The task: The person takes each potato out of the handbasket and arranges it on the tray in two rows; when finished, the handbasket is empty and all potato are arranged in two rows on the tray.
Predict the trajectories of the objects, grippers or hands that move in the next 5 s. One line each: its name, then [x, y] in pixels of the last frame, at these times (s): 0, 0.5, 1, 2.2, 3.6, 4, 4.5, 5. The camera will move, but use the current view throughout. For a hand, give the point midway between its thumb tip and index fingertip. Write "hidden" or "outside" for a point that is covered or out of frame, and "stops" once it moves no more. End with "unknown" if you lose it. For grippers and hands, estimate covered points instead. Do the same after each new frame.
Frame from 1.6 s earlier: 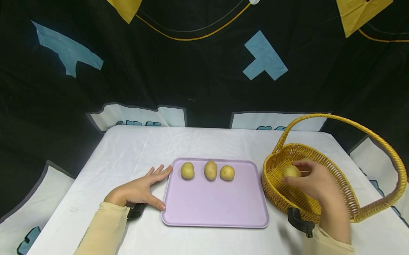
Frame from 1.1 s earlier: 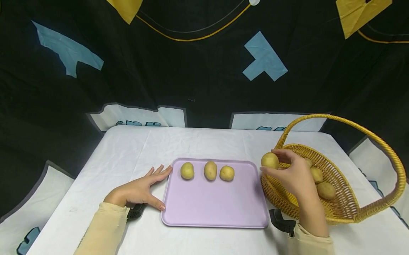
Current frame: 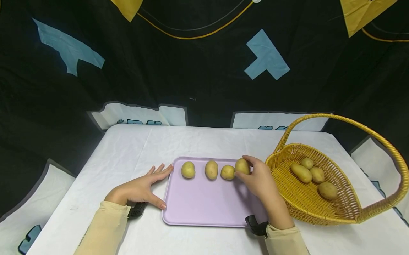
right hand: [235, 164] [236, 169] [235, 169] [239, 163] [284, 169] [290, 173] [288, 173] [284, 175]

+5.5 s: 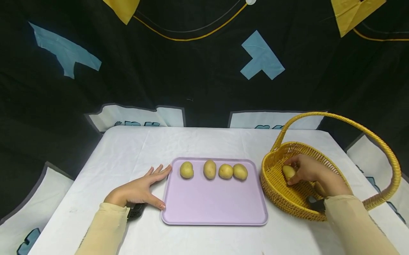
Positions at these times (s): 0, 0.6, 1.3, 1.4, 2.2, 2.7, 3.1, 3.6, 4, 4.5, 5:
long yellow potato: [289, 174] [290, 174] [290, 174] [291, 173] [270, 164] [234, 174] [211, 187] [195, 194] [189, 196] stops
right hand: [280, 174] [279, 174] [280, 174] [281, 174] [258, 163] [223, 175] [203, 187] [187, 194] [184, 197] stops

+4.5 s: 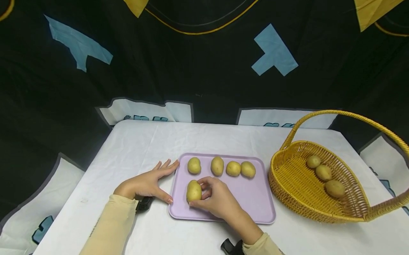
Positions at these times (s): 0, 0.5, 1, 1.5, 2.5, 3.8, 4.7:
right hand: [190, 193] [189, 193] [189, 192] [190, 192] [211, 183] [267, 166] [295, 160]

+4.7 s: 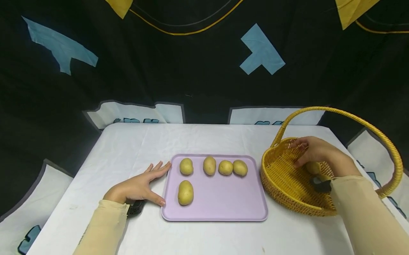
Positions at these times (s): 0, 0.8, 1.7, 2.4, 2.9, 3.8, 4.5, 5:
small round potato: hidden [299, 159] [296, 158] [282, 154] [263, 160] [216, 188] [212, 194] [209, 196]
right hand: [286, 157] [288, 157] [285, 157] [273, 154] [254, 160] [208, 189] [204, 196] [201, 198]

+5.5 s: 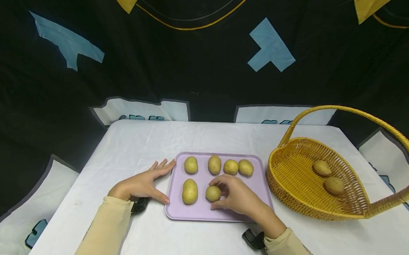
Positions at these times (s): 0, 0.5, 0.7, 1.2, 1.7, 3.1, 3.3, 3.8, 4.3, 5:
yellow potato: [322, 168] [322, 168] [322, 168] [322, 168] [322, 168] [322, 168] [321, 167] [318, 166] [308, 166] [308, 162]
right hand: [206, 196] [209, 193] [213, 190] [233, 178] [256, 168] [291, 161] [298, 161] [307, 167] [299, 168] [298, 164]

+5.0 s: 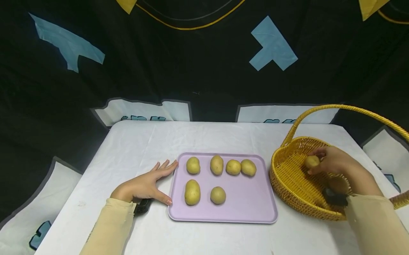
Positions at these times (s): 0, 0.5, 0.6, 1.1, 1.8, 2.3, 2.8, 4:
yellow potato: [312, 162] [310, 156] [309, 154] [304, 157] [255, 176] [238, 195] stops
right hand: [302, 163] [298, 156] [297, 155] [292, 156] [245, 179] [230, 197] [230, 196] [294, 169]

